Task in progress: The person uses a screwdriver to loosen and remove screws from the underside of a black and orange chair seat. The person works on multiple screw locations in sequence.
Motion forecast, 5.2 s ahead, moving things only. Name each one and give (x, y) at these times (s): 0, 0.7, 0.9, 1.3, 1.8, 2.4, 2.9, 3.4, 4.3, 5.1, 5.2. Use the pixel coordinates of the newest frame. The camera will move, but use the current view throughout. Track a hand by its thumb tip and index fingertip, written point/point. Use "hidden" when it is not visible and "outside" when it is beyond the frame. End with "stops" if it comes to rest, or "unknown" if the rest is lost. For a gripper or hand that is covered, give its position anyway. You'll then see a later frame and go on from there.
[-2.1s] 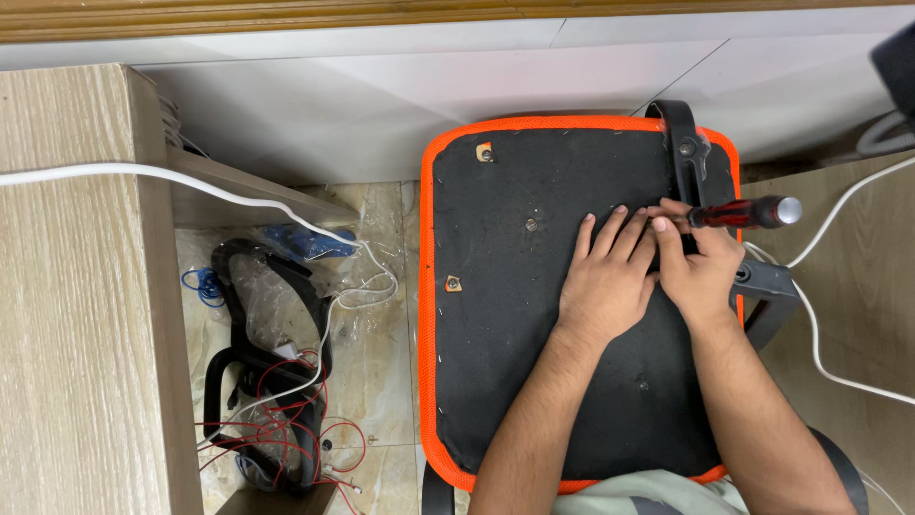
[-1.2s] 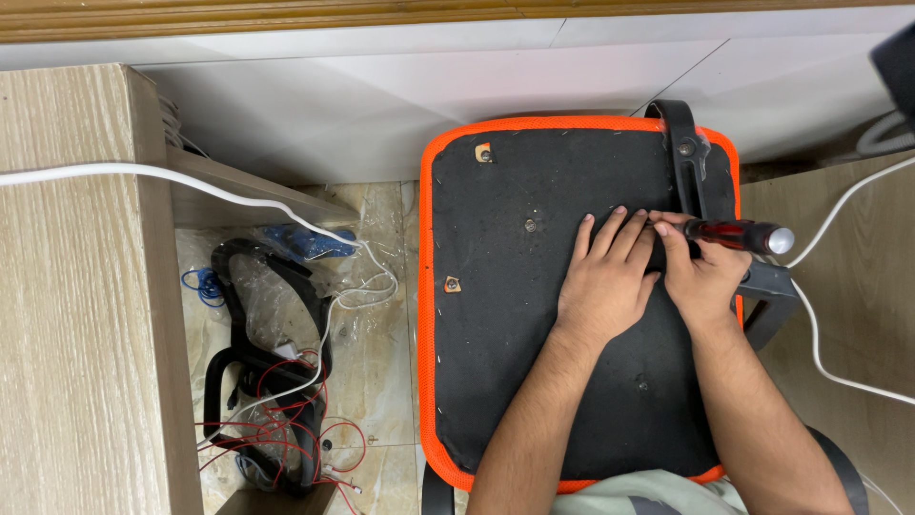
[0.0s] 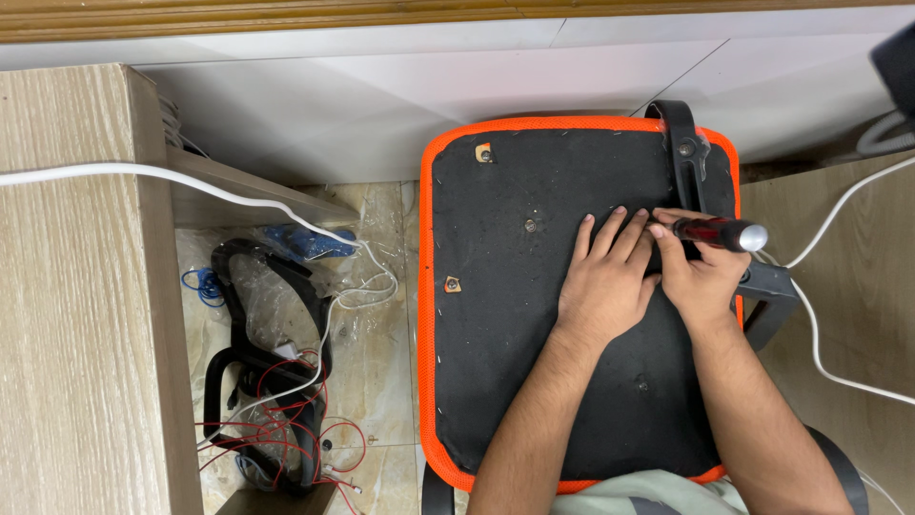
red and black screwdriver: (706, 230) (723, 233) (727, 230) (725, 214) (717, 220) (734, 217) (734, 216) (726, 217) (724, 223) (717, 214) (709, 218)

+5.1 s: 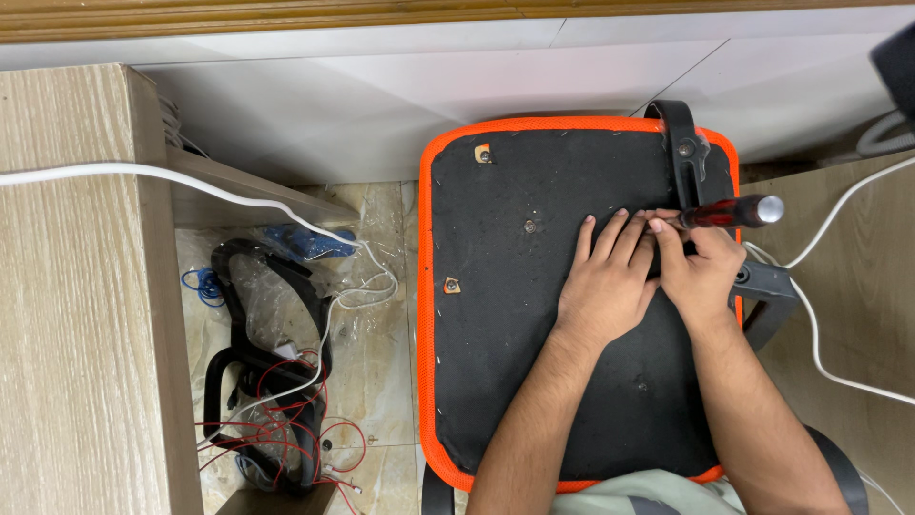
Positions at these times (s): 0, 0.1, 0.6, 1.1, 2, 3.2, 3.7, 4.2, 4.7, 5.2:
red and black screwdriver: (716, 215) (709, 219) (721, 206) (731, 218) (735, 220) (727, 218) (718, 215) (722, 212) (735, 209) (733, 222)

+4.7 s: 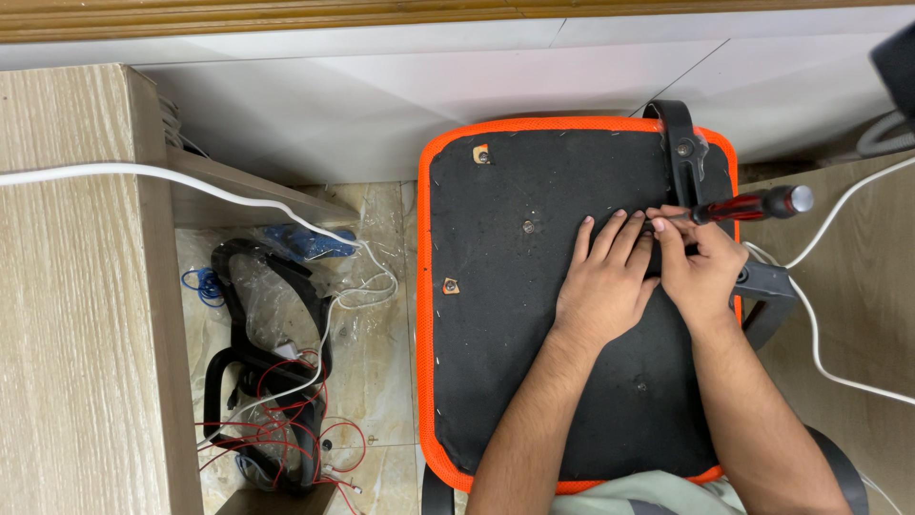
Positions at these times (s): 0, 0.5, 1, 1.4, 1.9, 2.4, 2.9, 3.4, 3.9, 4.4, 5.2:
red and black screwdriver: (733, 209) (731, 222) (737, 239) (766, 249) (766, 242) (737, 263) (728, 270) (737, 265) (737, 265) (748, 262) (748, 263)
left hand: (656, 282)/(646, 234) (656, 281)/(647, 234) (655, 282)/(645, 235) (652, 283)/(646, 236) (653, 252)/(641, 216) (636, 235)/(645, 214) (649, 259)/(645, 229) (648, 269)/(643, 235) (640, 276)/(652, 253) (637, 247)/(642, 233) (630, 224)/(633, 219)
right hand: (661, 217)/(663, 211) (659, 220)/(662, 216) (666, 218)/(664, 212) (706, 215)/(703, 209) (702, 215)/(708, 208) (699, 223)/(719, 206) (687, 229)/(702, 212) (683, 230)/(694, 208) (683, 232)/(695, 203) (686, 235)/(700, 202) (693, 225)/(720, 198)

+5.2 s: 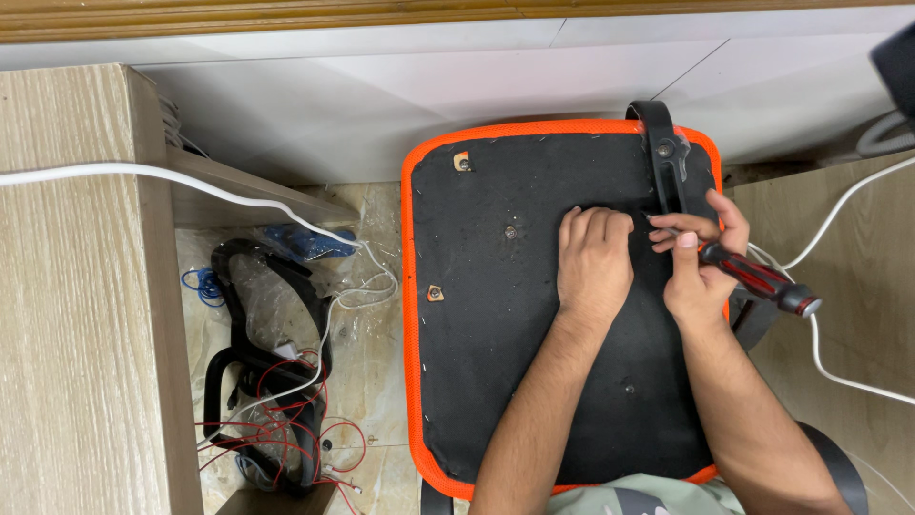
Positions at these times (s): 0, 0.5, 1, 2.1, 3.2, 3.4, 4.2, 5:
red and black screwdriver: (738, 266) (733, 266) (746, 262) (735, 265) (712, 272) (721, 272) (763, 269) (730, 255)
right hand: (683, 229)/(710, 201) (679, 231)/(707, 198) (690, 229)/(711, 204) (682, 230)/(703, 204) (667, 232)/(696, 207) (678, 230)/(704, 211) (722, 236)/(728, 214) (662, 231)/(689, 221)

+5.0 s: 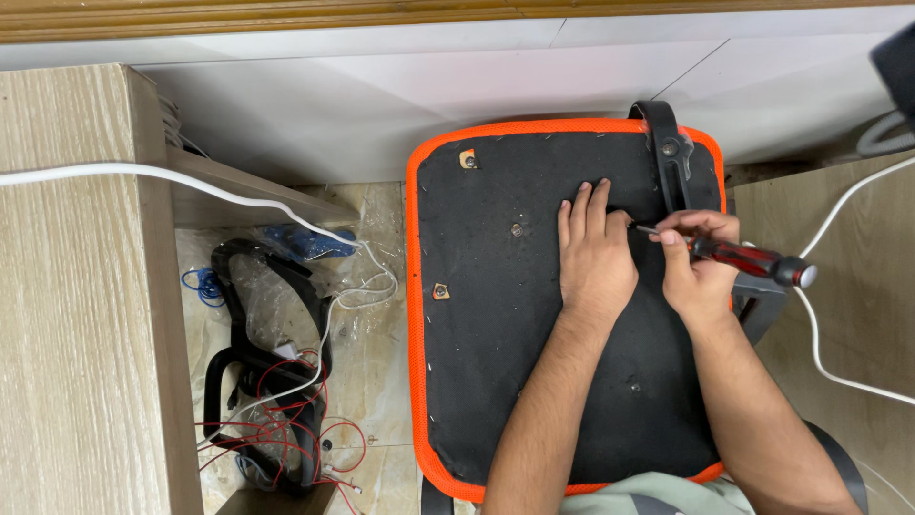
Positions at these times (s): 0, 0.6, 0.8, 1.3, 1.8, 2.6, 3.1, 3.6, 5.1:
red and black screwdriver: (731, 255) (735, 255) (725, 259) (788, 251) (804, 247) (775, 230) (773, 229) (754, 229) (764, 219)
left hand: (620, 234)/(621, 219) (631, 231)/(624, 222) (646, 247)/(622, 223) (644, 253)/(623, 221) (637, 227)/(624, 219) (638, 220)/(618, 212) (628, 228)/(614, 219) (623, 220)/(614, 214) (626, 229)/(620, 220)
right hand: (663, 230)/(689, 220) (667, 233)/(701, 220) (670, 237)/(697, 219) (754, 258)/(737, 222) (785, 236)/(753, 226) (745, 220)/(724, 212) (744, 220)/(723, 212) (714, 218)/(706, 206) (731, 208)/(717, 196)

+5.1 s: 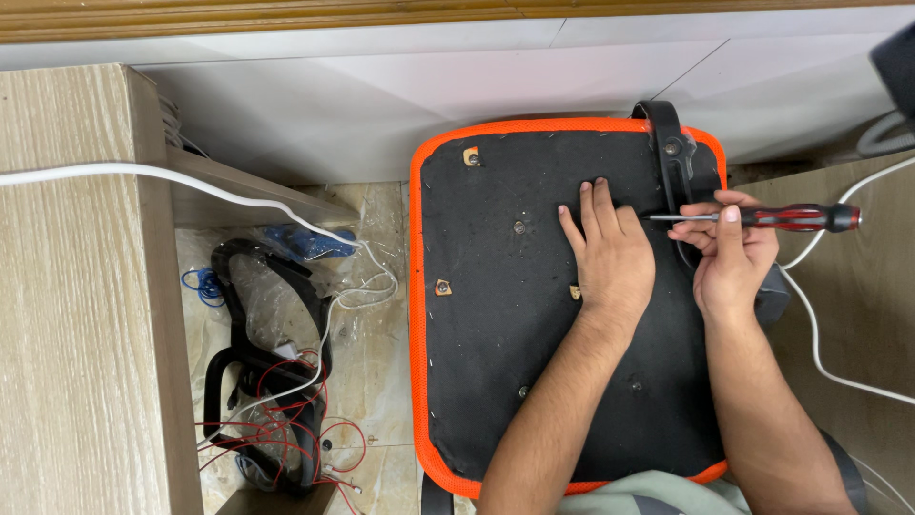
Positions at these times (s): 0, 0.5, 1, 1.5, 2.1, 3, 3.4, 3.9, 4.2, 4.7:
red and black screwdriver: (766, 217) (766, 221) (751, 251) (748, 254) (745, 252) (715, 244) (714, 260) (708, 262) (730, 239) (725, 245)
right hand: (733, 206)/(719, 194) (730, 210)/(720, 200) (700, 237)/(714, 216) (698, 242)/(713, 220) (692, 239)/(706, 215) (648, 224)/(656, 222) (648, 228)/(649, 229) (645, 226)/(651, 224) (659, 222)/(657, 216) (659, 228)/(657, 215)

